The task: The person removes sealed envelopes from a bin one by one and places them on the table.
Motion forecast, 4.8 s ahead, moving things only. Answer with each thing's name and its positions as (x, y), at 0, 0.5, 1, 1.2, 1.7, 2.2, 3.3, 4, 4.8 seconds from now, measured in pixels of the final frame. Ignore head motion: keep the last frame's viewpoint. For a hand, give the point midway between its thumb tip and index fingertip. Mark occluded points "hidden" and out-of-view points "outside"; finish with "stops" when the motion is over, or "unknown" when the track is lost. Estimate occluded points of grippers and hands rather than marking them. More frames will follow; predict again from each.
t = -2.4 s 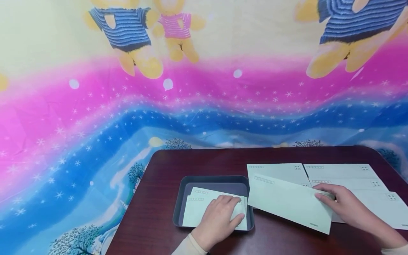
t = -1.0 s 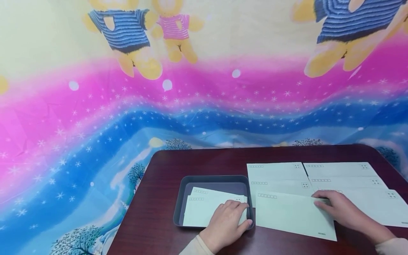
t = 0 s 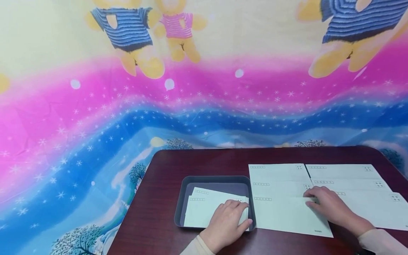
left hand: (252, 213) (252, 213) (248, 212) (245, 211) (235, 207) (224, 206) (207, 205) (207, 203) (207, 200)
right hand: (308, 202) (306, 202) (297, 199) (291, 201) (277, 201) (262, 203) (232, 211) (231, 212) (232, 197)

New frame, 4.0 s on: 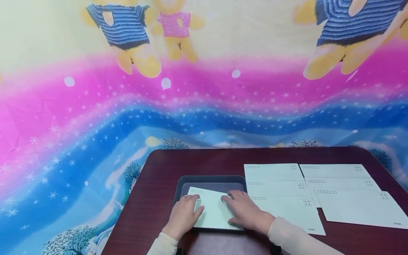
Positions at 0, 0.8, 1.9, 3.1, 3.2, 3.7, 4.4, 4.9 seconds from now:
pale green envelope: (213, 212) (215, 206) (217, 201) (220, 185) (220, 183) (233, 177) (254, 181) (269, 186)
left hand: (203, 203) (203, 199) (202, 197) (207, 196) (208, 197) (215, 197) (225, 200) (231, 202)
right hand: (227, 211) (228, 197) (230, 190) (237, 178) (239, 176) (253, 171) (277, 172) (293, 176)

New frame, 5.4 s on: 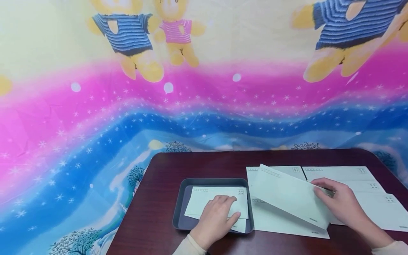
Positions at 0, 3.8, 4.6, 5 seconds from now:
pale green envelope: (291, 196) (370, 231) stops
left hand: (240, 207) (274, 229) (261, 218) (255, 216)
right hand: (315, 186) (381, 200) (335, 200) (316, 201)

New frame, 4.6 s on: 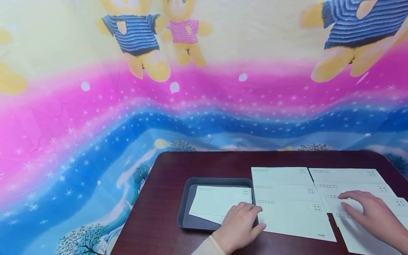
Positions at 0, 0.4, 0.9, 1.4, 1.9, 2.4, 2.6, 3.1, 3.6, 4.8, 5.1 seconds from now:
left hand: (266, 219) (259, 217) (251, 216) (244, 216) (235, 214) (226, 213) (223, 211) (217, 207) (214, 203) (210, 198) (209, 196)
right hand: (343, 203) (322, 203) (300, 209) (281, 217) (267, 216) (253, 217) (250, 214) (239, 208) (235, 201) (232, 190) (232, 188)

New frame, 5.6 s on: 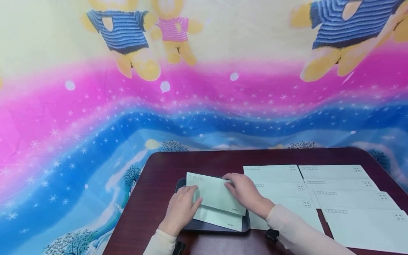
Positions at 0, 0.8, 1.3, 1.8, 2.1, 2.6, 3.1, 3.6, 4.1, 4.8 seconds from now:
pale green envelope: (215, 193) (225, 189) (232, 189) (239, 191) (246, 191) (254, 194) (265, 199) (278, 208) (290, 222) (296, 233)
left hand: (202, 194) (205, 193) (208, 194) (212, 196) (214, 198) (219, 201) (222, 205) (226, 207) (232, 212) (235, 217)
right hand: (226, 183) (238, 179) (245, 179) (255, 178) (261, 178) (269, 181) (279, 184) (289, 192) (299, 203) (302, 217)

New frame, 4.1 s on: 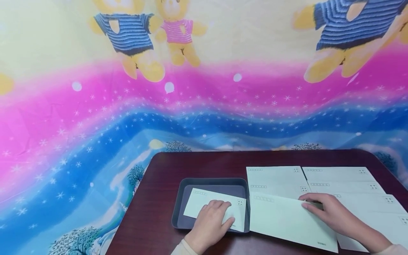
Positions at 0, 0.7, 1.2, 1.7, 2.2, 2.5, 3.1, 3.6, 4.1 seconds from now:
pale green envelope: (293, 223) (299, 234) (296, 237) (296, 239) (294, 237) stops
left hand: (234, 212) (238, 217) (240, 222) (241, 223) (240, 222) (238, 221) (232, 218) (230, 216) (227, 216)
right hand: (302, 205) (305, 219) (302, 222) (300, 224) (300, 223) (295, 217) (274, 208) (261, 208) (248, 209)

